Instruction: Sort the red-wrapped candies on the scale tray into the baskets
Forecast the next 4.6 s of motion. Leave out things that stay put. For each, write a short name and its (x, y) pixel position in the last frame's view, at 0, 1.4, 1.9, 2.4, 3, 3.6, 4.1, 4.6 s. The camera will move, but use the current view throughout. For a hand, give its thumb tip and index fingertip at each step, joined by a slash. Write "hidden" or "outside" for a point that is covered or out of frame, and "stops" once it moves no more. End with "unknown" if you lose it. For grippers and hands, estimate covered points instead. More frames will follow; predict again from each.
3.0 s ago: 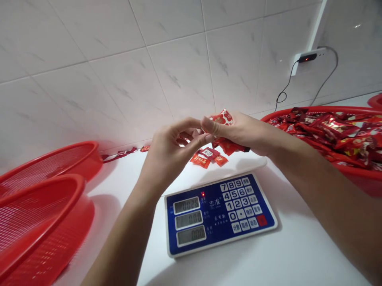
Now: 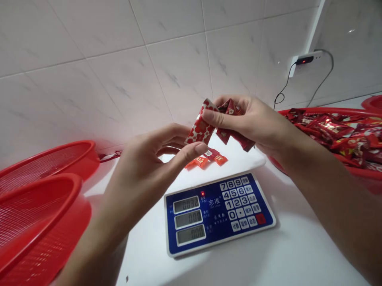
red and white patterned candy: (202, 125) (190, 151) (185, 153) (179, 155) stops
small dark red candy: hidden hidden (195, 136) (184, 131) (178, 130) (179, 130) (177, 127) (176, 125)
small red and gold candy: hidden hidden hidden (240, 158) (238, 155) (201, 139) stops
dark red square packet: (240, 135) (241, 131) (222, 145) (235, 120) (242, 144) (240, 104) (223, 114) (214, 127)
left hand: (208, 146)/(208, 140) (179, 152)/(181, 161) (211, 152)/(210, 145) (186, 137)/(185, 140) (177, 135)/(178, 139) (178, 137)/(177, 140) (175, 133)/(176, 132) (176, 136)/(177, 133)
right hand: (197, 111)/(209, 122) (211, 120)/(212, 122) (196, 130)/(194, 129) (208, 117)/(210, 121) (239, 159)/(242, 152) (234, 86)/(233, 101) (216, 111)/(222, 100) (211, 123)/(211, 115)

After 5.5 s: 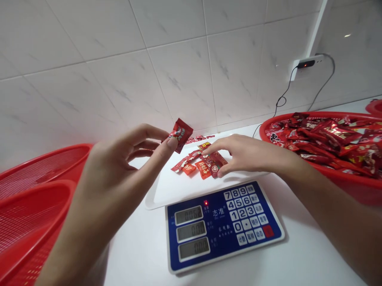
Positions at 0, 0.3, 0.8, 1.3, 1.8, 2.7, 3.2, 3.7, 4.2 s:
small dark red candy: (181, 134) (182, 135) (183, 133) (146, 119) (156, 127) (207, 147) (208, 156) (204, 160) (212, 179)
dark red square packet: (216, 163) (214, 159) (211, 155) stops
orange-red candy packet: (204, 168) (204, 168) (204, 168) (204, 168) (218, 133) (228, 149) (220, 146) (215, 151) (236, 135)
left hand: (181, 144)/(181, 142) (183, 145)/(181, 145) (180, 143)/(179, 143) (136, 122)/(130, 138) (153, 128)/(155, 140) (209, 159)/(204, 164) (192, 153)/(191, 155) stops
right hand: (219, 176)/(203, 161) (217, 164)/(213, 169) (218, 153)/(211, 154) (201, 175)/(195, 167) (214, 123)/(206, 128) (191, 148)/(203, 149) (200, 149)/(204, 152) (197, 155)/(199, 157) (208, 131)/(210, 136)

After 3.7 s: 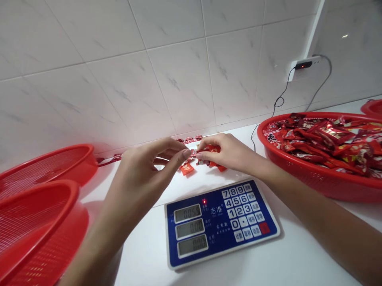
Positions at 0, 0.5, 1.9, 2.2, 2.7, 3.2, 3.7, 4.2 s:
small dark red candy: (202, 160) (210, 178) (206, 171) (200, 170) (200, 170) (200, 170) (200, 170) hidden
orange-red candy packet: (213, 151) (232, 135) (224, 136) (220, 137) (215, 167) stops
left hand: (190, 153)/(191, 158) (192, 153)/(191, 157) (201, 174)/(215, 174) (187, 157)/(194, 156) (187, 156)/(191, 157) (187, 157)/(191, 158) (190, 156)/(192, 154) (225, 172)/(211, 141)
right hand: (196, 155)/(198, 157) (206, 132)/(208, 136) (215, 135)/(207, 135) (213, 137)/(205, 134) (211, 153)/(203, 146) (208, 139)/(204, 136) (210, 136)/(207, 133) (233, 146)/(229, 135)

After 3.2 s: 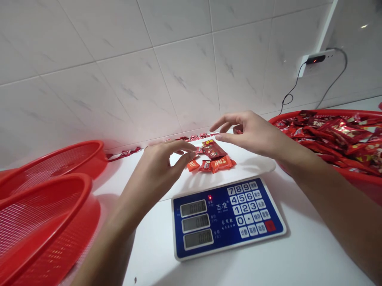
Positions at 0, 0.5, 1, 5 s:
left hand: (193, 153)/(197, 154) (197, 152)/(199, 151) (231, 169)/(217, 138) (162, 164)/(157, 154)
right hand: (215, 136)/(210, 133) (217, 133)/(213, 130) (240, 143)/(235, 132) (331, 85)/(332, 72)

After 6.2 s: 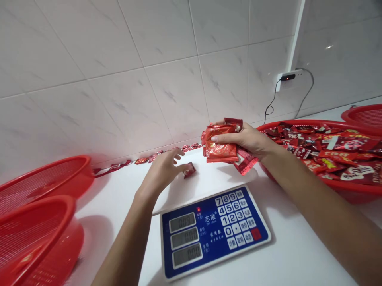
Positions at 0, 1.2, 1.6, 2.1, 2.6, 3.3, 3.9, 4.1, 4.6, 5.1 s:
handful of red-wrapped candies: (227, 141) (219, 143) (223, 139) (222, 144) (213, 158) (222, 142) (230, 128) (228, 133) (216, 148) (210, 159)
red candy with white label: (245, 162) hidden hidden hidden hidden (151, 154) (160, 155) (184, 158) (192, 180) (192, 180)
large orange-red packet: (221, 145) (213, 145) (216, 141) (215, 147) (207, 154) (217, 136) (227, 119) (224, 124) (208, 148) (200, 156)
red packet with gold lettering: hidden hidden hidden hidden (210, 173) (217, 155) (223, 140) (220, 143) (215, 158) (211, 171)
left hand: (190, 162)/(186, 158) (248, 205)/(243, 193) unknown
right hand: (210, 139)/(212, 128) (208, 144)/(208, 134) (212, 137)/(213, 128) (210, 143)/(213, 139) (201, 149)/(199, 150) unknown

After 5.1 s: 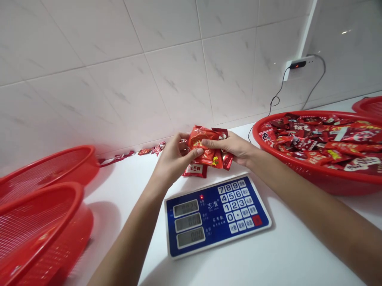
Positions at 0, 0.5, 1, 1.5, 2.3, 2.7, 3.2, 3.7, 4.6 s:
handful of red-wrapped candies: (214, 148) (216, 146) (224, 133) (226, 129) (224, 131) (218, 137) (219, 136) (219, 138) (235, 123)
large orange-red packet: (203, 145) (199, 142) (167, 145) (182, 159) stops
red packet with gold lettering: (214, 160) (214, 157) (218, 142) (219, 139) (220, 144) (216, 153) (215, 152) (215, 152) (197, 157)
left hand: (209, 149)/(195, 140) (199, 144)/(195, 143) (165, 144)/(162, 149) (169, 147)/(176, 149) (197, 151)/(201, 153) (204, 149)/(200, 146) (206, 150)/(195, 147) (207, 149)/(195, 149) (189, 140)/(189, 138)
right hand: (200, 143)/(198, 139) (203, 143)/(202, 137) (209, 124)/(215, 123) (212, 119)/(216, 119) (210, 125)/(212, 123) (202, 137)/(208, 128) (204, 134)/(211, 122) (206, 135)/(211, 124) (216, 114)/(224, 112)

